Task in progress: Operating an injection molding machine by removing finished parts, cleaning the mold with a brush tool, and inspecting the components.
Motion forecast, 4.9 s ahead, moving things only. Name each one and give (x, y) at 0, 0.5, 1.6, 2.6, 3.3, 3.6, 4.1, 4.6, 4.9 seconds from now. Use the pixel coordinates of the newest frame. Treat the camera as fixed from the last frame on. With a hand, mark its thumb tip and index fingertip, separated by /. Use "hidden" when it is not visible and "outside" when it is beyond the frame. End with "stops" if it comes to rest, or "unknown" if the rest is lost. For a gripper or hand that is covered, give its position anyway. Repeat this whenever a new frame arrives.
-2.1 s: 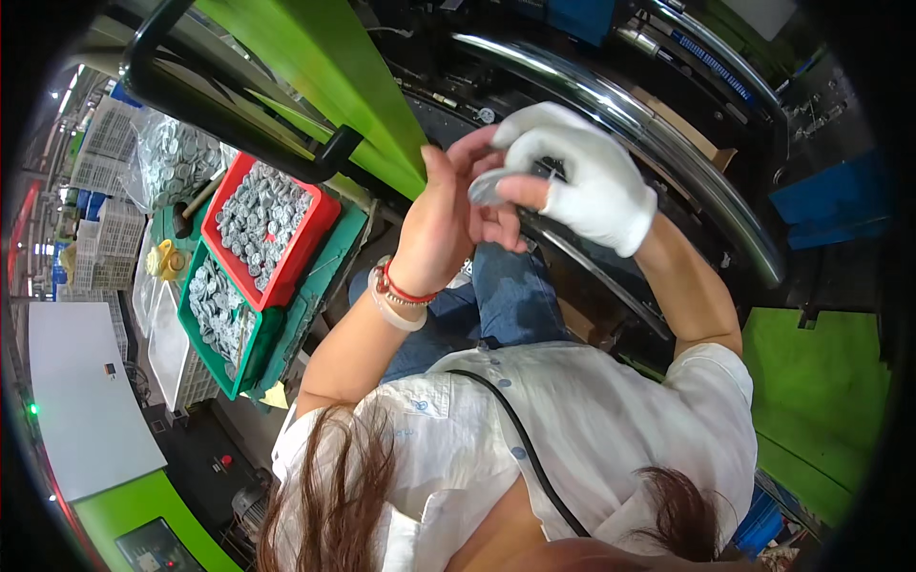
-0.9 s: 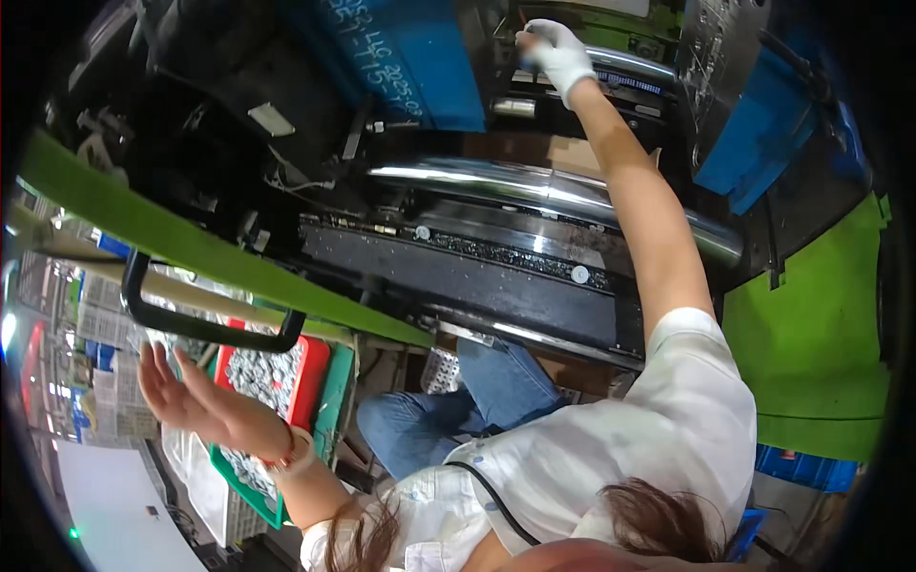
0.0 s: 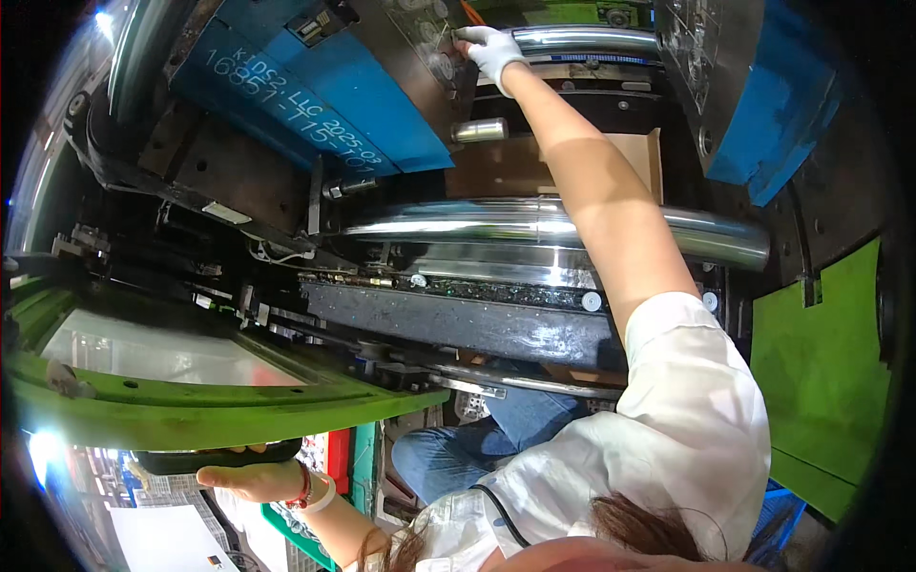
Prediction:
green sliding machine door with black handle: (215, 408) (203, 406) (259, 372) (187, 369) (169, 363) (187, 386) (187, 388) (187, 392) (194, 392)
blue and yellow mallet: hidden hidden (716, 458) (635, 290) (473, 8) (534, 0) outside outside outside
left hand: (200, 476)/(219, 436) (197, 465)/(218, 432) (195, 382)/(195, 380) (227, 404)/(221, 399) (229, 418)/(222, 416) (224, 424)/(218, 419) (224, 426)/(216, 419) (221, 426)/(211, 415) (222, 429)/(209, 415)
right hand: (455, 44)/(460, 33) (468, 49)/(463, 33) (686, 485)/(686, 494) (601, 421)/(601, 396) (492, 31)/(453, 78) (533, 25)/(489, 66) (529, 4)/(492, 37) outside/(485, 22) outside/(494, 28)

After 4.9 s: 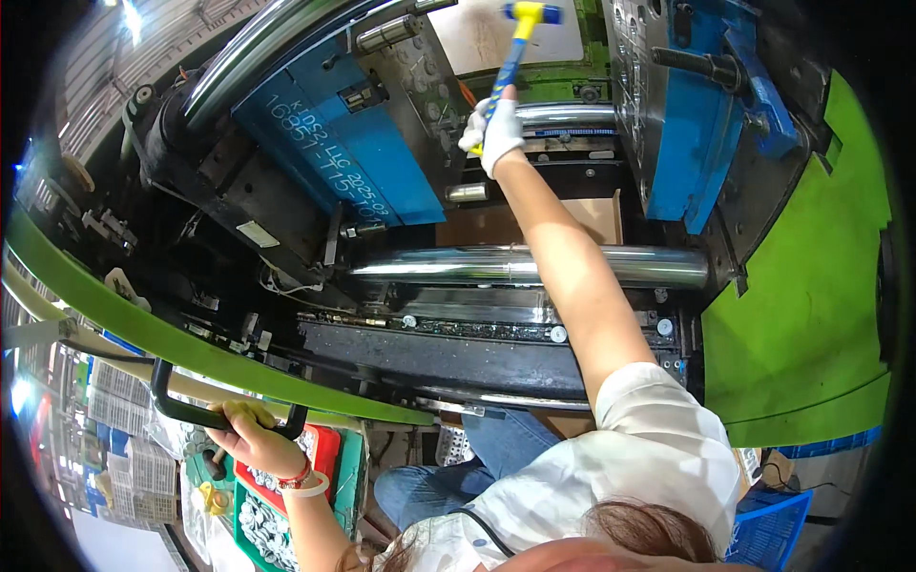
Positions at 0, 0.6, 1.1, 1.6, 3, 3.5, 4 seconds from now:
blue and yellow mallet: (508, 69) (534, 94) (514, 123) (456, 135) (463, 112) (455, 173) (466, 162)
right hand: (509, 86)/(482, 111) (523, 114)/(489, 133) (498, 144)/(465, 173) (482, 149)/(453, 181) (474, 129)/(458, 154) (472, 184)/(446, 212) (471, 182)/(450, 212)

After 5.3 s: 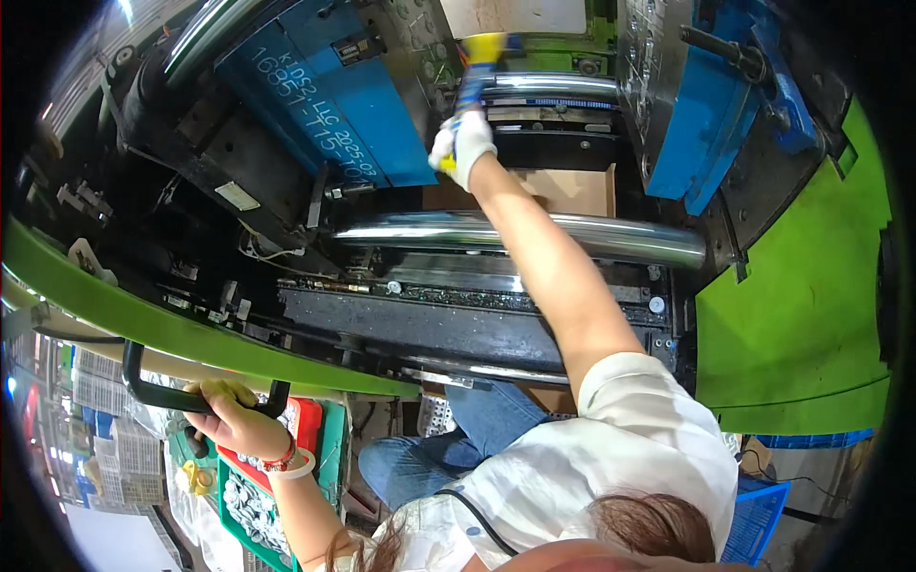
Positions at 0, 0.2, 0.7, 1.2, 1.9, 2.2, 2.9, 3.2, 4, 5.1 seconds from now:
blue and yellow mallet: (469, 94) (513, 85) (526, 76) (522, 76) (497, 34) (505, 34) (457, 48) (506, 33) (525, 54) (473, 150)
right hand: (489, 96)/(462, 116) (515, 98)/(488, 113) (518, 91)/(485, 106) (516, 91)/(485, 109) (496, 52)/(461, 70) (498, 52)/(464, 71) (459, 64)/(437, 91) (497, 51)/(465, 70) (513, 70)/(481, 87) (478, 157)/(460, 187)

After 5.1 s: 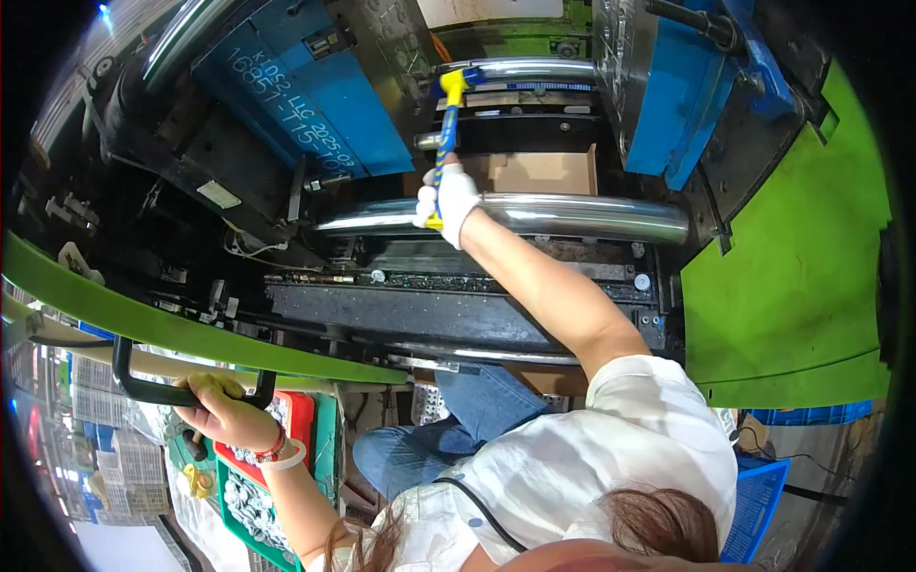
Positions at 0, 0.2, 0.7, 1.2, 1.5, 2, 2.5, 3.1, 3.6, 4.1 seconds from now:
green sliding machine door with black handle: (189, 337) (188, 338) (201, 293) (233, 268) (307, 250) (392, 211) (507, 210) stops
blue and yellow mallet: (448, 134) (490, 102) (512, 141) (618, 417) (667, 470) (683, 450) hidden hidden hidden hidden
left hand: (195, 381)/(188, 368) (194, 380)/(188, 368) (198, 366)/(194, 361) (248, 379)/(247, 378) (435, 465)/(442, 442) (719, 502)/(782, 458) (624, 500)/(661, 461) (336, 515)/(327, 508) (341, 485)/(334, 468) (341, 492)/(335, 468)
right hand: (454, 142)/(436, 172) (486, 116)/(458, 135) (515, 169)/(491, 200) (609, 433)/(615, 428) (660, 476)/(663, 478) (672, 453)/(677, 459) (656, 415)/(659, 407) (526, 384)/(532, 379) (534, 356)/(536, 351) (489, 345)/(486, 331)

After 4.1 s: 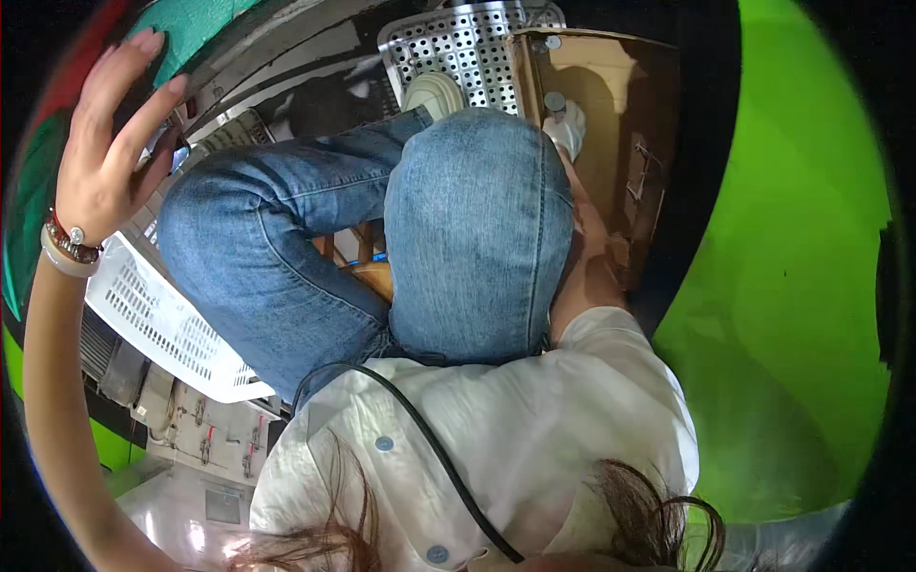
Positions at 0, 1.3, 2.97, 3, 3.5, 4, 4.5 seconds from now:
few grey molded discs: hidden (550, 114) (203, 345) (204, 344) hidden hidden hidden
left hand: (143, 133)/(177, 74) (142, 124)/(183, 69) (182, 351)/(191, 331) (185, 351)/(197, 330) (172, 298)/(149, 285) (169, 199)/(172, 184) (168, 211)/(174, 196)
right hand: (555, 115)/(571, 105) (553, 113)/(552, 111) (275, 378)/(239, 332) (291, 369)/(258, 320) (565, 215)/(573, 201) (538, 181)/(552, 181) (537, 64)/(540, 66)

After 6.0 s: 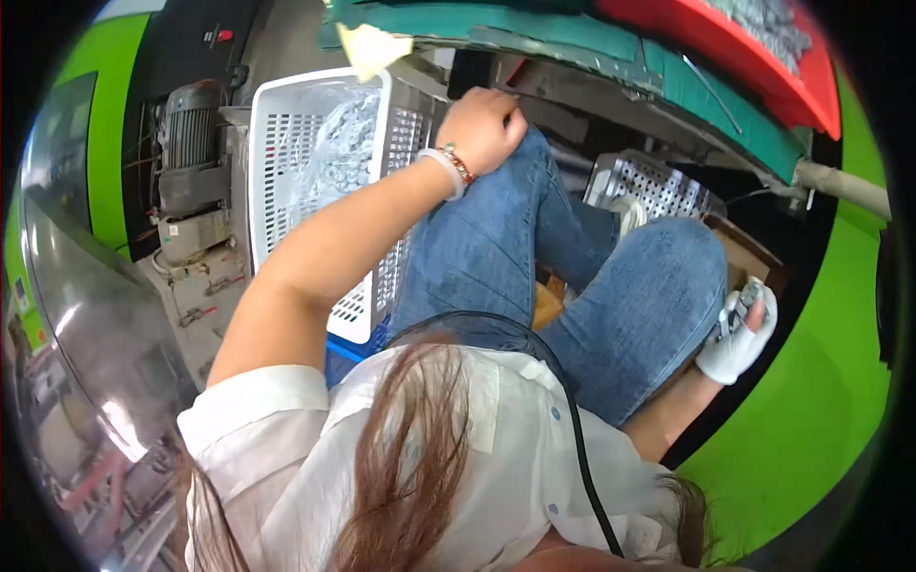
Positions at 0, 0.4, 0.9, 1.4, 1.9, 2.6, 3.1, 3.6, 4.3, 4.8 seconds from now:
handful of grey molded discs: (744, 300) (483, 171) (532, 160) (515, 161) (368, 111) (350, 123) hidden hidden hidden hidden
left hand: (516, 114)/(510, 114) (513, 119)/(506, 116) (537, 122)/(595, 141) (518, 118)/(563, 124) (337, 97)/(363, 101) (360, 124)/(347, 129) (388, 185)/(369, 154) (477, 85)/(466, 80) (501, 63)/(467, 36) (494, 83)/(486, 72)
right hand: (763, 298)/(753, 280) (499, 207)/(486, 178) (542, 186)/(536, 170) (517, 204)/(517, 163) (556, 173)/(561, 136) (591, 154)/(596, 119) (600, 144)/(599, 114) (609, 169)/(613, 153) (603, 168)/(610, 158) (629, 174)/(634, 162)

